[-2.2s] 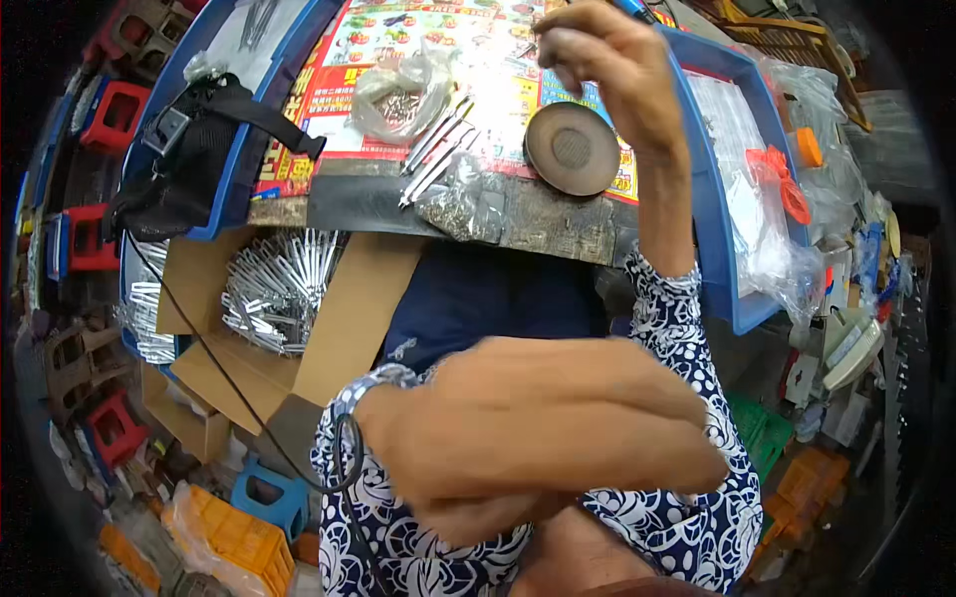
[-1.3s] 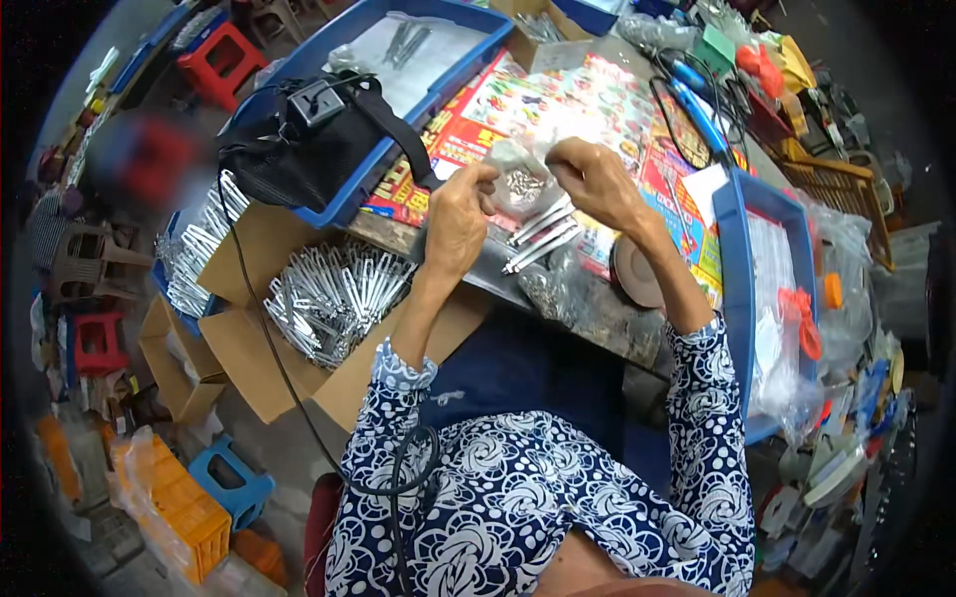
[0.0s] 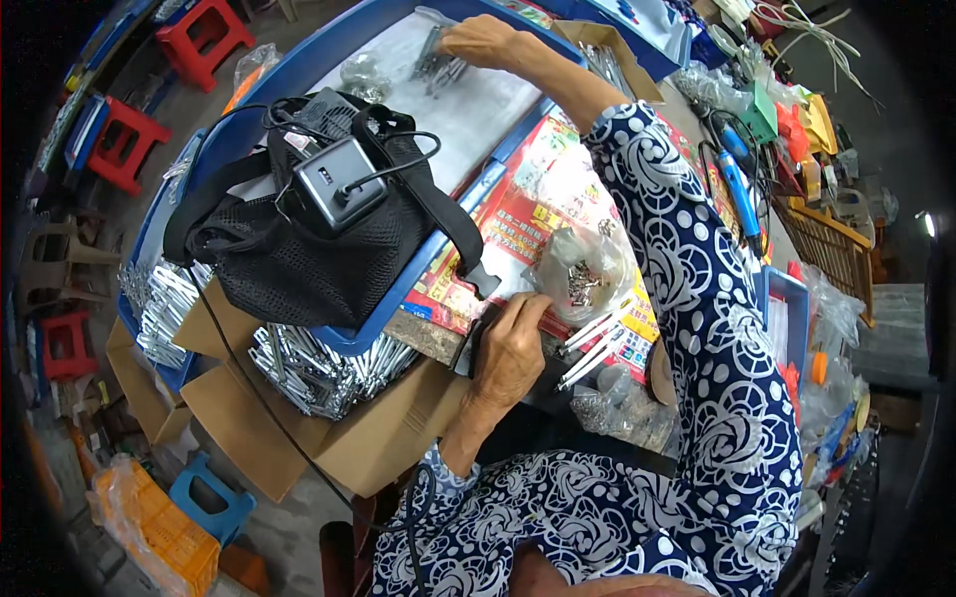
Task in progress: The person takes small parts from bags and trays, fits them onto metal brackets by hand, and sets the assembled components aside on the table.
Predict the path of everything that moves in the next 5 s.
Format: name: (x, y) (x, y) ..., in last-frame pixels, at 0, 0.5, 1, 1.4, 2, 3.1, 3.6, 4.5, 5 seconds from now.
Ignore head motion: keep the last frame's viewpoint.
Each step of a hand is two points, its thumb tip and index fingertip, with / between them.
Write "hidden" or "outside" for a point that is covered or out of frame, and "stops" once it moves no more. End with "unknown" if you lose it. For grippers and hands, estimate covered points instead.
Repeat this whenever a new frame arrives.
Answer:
metal tweezers: (429, 52) (440, 55) (517, 289) (621, 365) (645, 369) (617, 372) (611, 319) (627, 312) (640, 326)
blue tray with white paper and red plastic bag: (784, 336) (784, 336) (784, 336) (784, 336) (784, 336) (784, 336) (784, 336) (734, 385) (738, 381)
left hand: (530, 320)/(545, 300) (531, 317)/(547, 302) (484, 318)/(499, 270) (604, 364)/(619, 332) (640, 371)/(650, 367) (620, 368)/(630, 363) (608, 338)/(603, 327) (610, 326)/(612, 313) (623, 341)/(627, 326)
right hand: (453, 46)/(453, 50) (450, 33)/(447, 11) (532, 337)/(531, 326) (624, 419)/(610, 402) (719, 453)/(718, 442) (732, 460)/(742, 454) (716, 451)/(733, 445) (699, 433)/(716, 419) (702, 432)/(717, 419)

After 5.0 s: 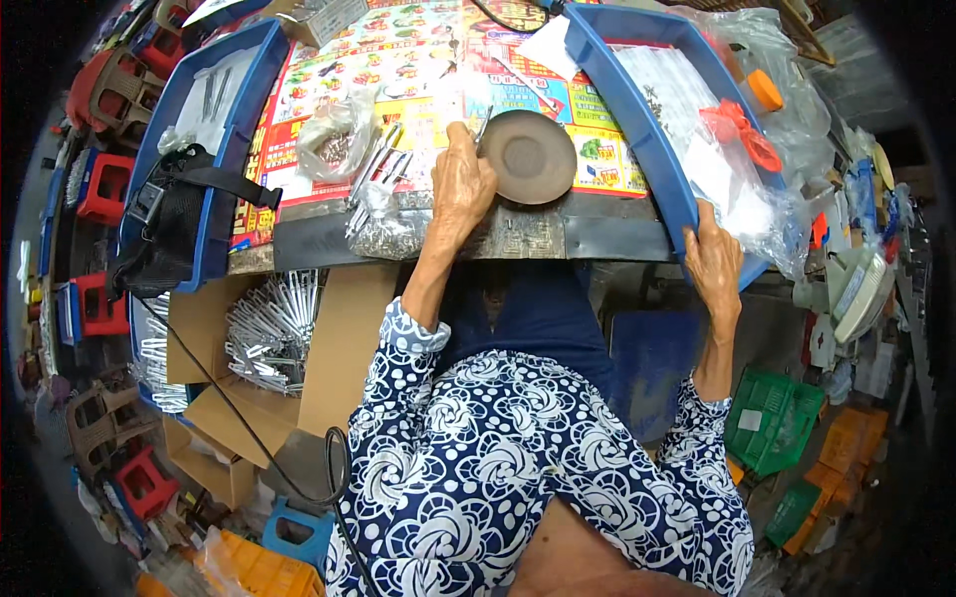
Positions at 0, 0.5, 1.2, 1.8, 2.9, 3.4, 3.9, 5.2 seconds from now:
metal tweezers: (481, 131) (404, 120) (245, 168) (235, 176) (280, 171) (313, 158) (323, 154) (330, 172)
round brown saucer: (526, 157) (476, 121) (308, 149) (297, 156) (336, 151) (362, 141) (375, 141) (384, 153)
open plastic bag of silver rivets: (336, 143) (336, 143) (336, 143) (371, 127) (366, 86) stops
blue tray with white paper and red plastic bag: (680, 131) (691, 138) (691, 138) (691, 138) (691, 138) (710, 162) (732, 182) (727, 171)
left hand: (473, 156)/(464, 140) (412, 135)/(417, 130) (274, 182)/(272, 172) (263, 193)/(262, 185) (315, 172)/(310, 165) (334, 166)/(331, 160) (339, 164)/(336, 156) (343, 178)/(343, 168)
right hand: (692, 229)/(702, 204) (655, 195)/(658, 161) (479, 48)/(473, 39) (384, 99)/(394, 75) (540, 79)/(536, 89) (680, 152)/(684, 126) (713, 159)/(723, 149) (724, 174)/(735, 159)

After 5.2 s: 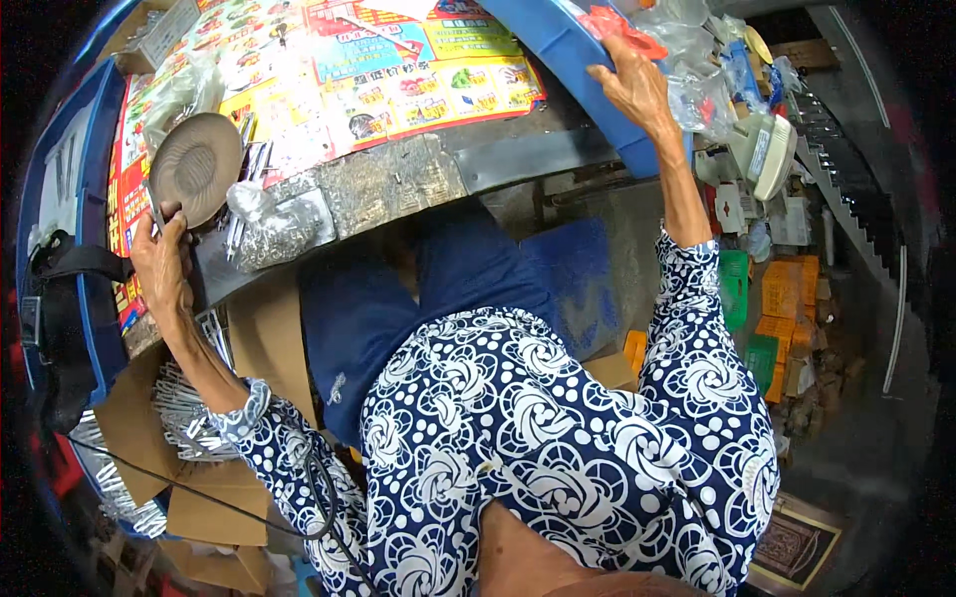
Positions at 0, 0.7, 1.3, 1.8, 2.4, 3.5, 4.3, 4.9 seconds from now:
metal tweezers: (158, 216) (158, 203) (157, 212) (150, 231) hidden (350, 82) (330, 63) hidden
clear plastic bag of tiny dark metal parts: (273, 231) (273, 231) (273, 231) (273, 231) (287, 207) (389, 114) (390, 118) (399, 111)
blue tray with white paper and red plastic bag: (597, 60) (599, 65) (585, 59) (556, 38) stops
left hand: (172, 216)/(171, 205) (181, 207)/(180, 196) (176, 214)/(176, 203) (173, 232)/(176, 226) (280, 223)/(262, 210) (386, 97)/(352, 101) (369, 89)/(354, 65) (367, 116)/(372, 109)
right hand: (594, 65)/(604, 48) (552, 69)/(559, 48) (531, 71)/(541, 46) (383, 159)/(368, 137) (288, 198)/(277, 164) (410, 122)/(386, 76) (419, 80)/(387, 57) (507, 35)/(478, 23)

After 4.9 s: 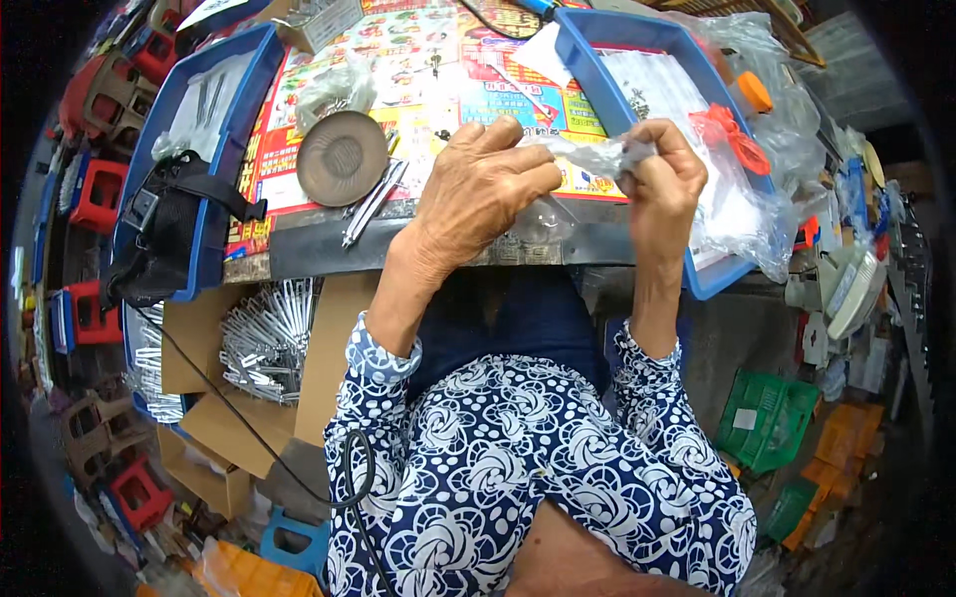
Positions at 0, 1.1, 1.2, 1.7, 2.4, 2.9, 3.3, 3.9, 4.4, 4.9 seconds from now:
metal tweezers: hidden (474, 211) (480, 214) (435, 122) (390, 80) (427, 41) (401, 34) (435, 42) hidden hidden
clear plastic bag of tiny dark metal parts: (553, 187) (549, 206) (549, 208) (545, 137) (501, 210) (523, 157) (511, 115) (519, 106) (529, 106) (538, 119)
left hand: (529, 181)/(535, 179) (552, 183)/(540, 169) (551, 179)/(539, 165) (521, 106)/(522, 94) (464, 67)/(465, 70) (508, 42)/(506, 46) (468, 19)/(466, 26) (493, 31)/(494, 36) (504, 30)/(501, 25) (551, 39)/(561, 26)
right hand: (645, 158)/(628, 142) (589, 173)/(582, 166) (586, 173)/(583, 168) (578, 136)/(598, 140) (522, 115)/(548, 115) (551, 121)/(568, 79) (567, 87)/(577, 75) (628, 74)/(620, 48) (605, 60)/(609, 50) (599, 51)/(582, 43)

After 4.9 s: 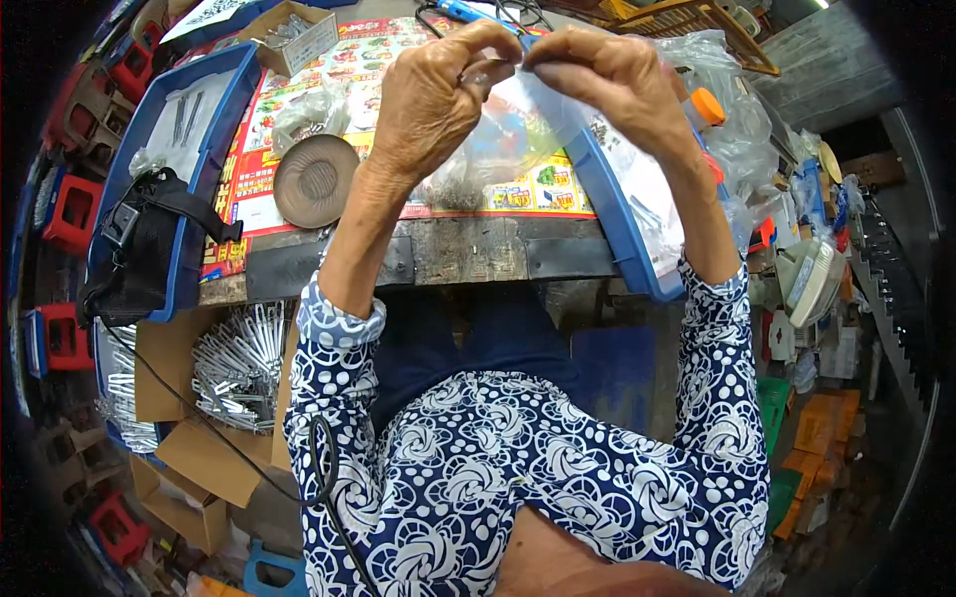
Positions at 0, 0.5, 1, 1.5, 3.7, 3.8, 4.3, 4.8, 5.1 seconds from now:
metal tweezers: hidden hidden (498, 72) (568, 92) hidden (453, 144) (433, 180) (429, 184) (422, 175)
clear plastic bag of tiny dark metal parts: (496, 142) (501, 145) (518, 137) (539, 163) (563, 172) (590, 176) stops
left hand: (506, 65)/(515, 53) (524, 70)/(526, 69) (530, 70)/(537, 66) (573, 86)/(589, 84) (460, 165)/(457, 145) (448, 155)/(449, 126) (456, 162)/(463, 148) (460, 167)/(460, 156) (454, 175)/(455, 168)
right hand: (549, 73)/(535, 68) (542, 91)/(543, 101) (606, 60)/(600, 53) (566, 142)/(563, 135) (571, 193)/(565, 190) (533, 175)/(527, 175) (480, 146)/(471, 161) (473, 153)/(468, 171) (468, 158)/(464, 182)

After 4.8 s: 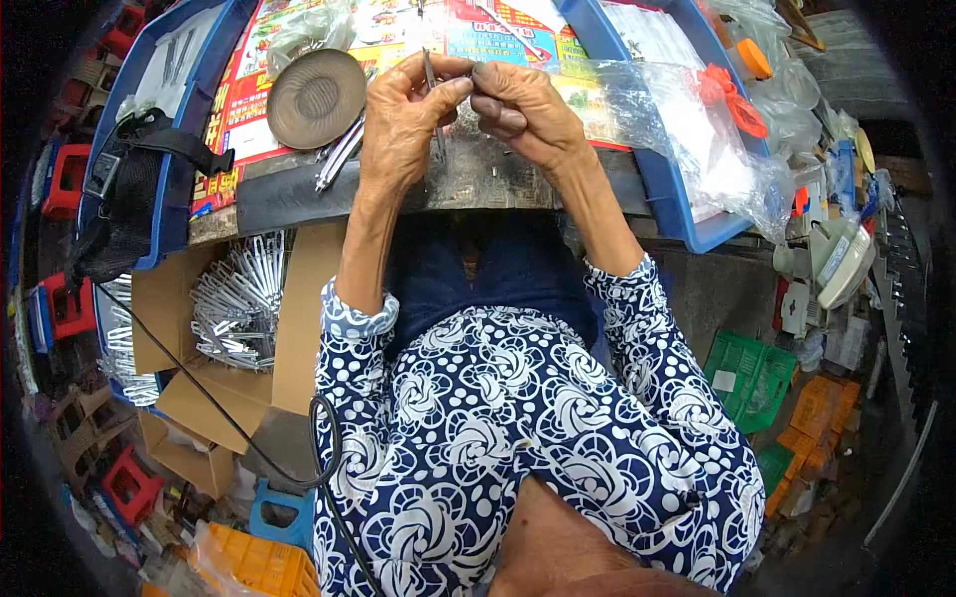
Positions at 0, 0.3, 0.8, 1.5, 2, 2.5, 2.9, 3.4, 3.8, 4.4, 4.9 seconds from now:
metal tweezers: (435, 101) (426, 92) (365, 123) (273, 224) (262, 222) (263, 211) (275, 193) (285, 180) (282, 173) (321, 159) (351, 133)
tiny metal spring: (471, 72) (466, 84) (404, 98) (287, 169) (280, 165) (268, 150) (270, 131) (268, 120) (265, 112) (327, 94) (383, 80)
small silver rivet: hidden hidden hidden hidden hidden hidden hidden (325, 9) (283, 64) (332, 89) (386, 79)
left hand: (471, 84)/(471, 72) (464, 93)/(465, 85) (401, 104)/(397, 98) (278, 177)/(277, 163) (273, 174)/(273, 159) (257, 161)/(260, 149) (259, 147)/(265, 133) (259, 141)/(266, 123) (257, 124)/(259, 120) (316, 99)/(313, 99) (373, 86)/(371, 81)
right hand: (486, 69)/(480, 89) (480, 75)/(475, 100) (433, 87)/(431, 114) (341, 10)/(334, 12) (347, 9)/(349, 9) (350, 17)/(345, 17) (340, 11)/(340, 4) (330, 3)/(325, 7) (288, 63)/(279, 58) (342, 82)/(335, 67) (398, 79)/(394, 76)

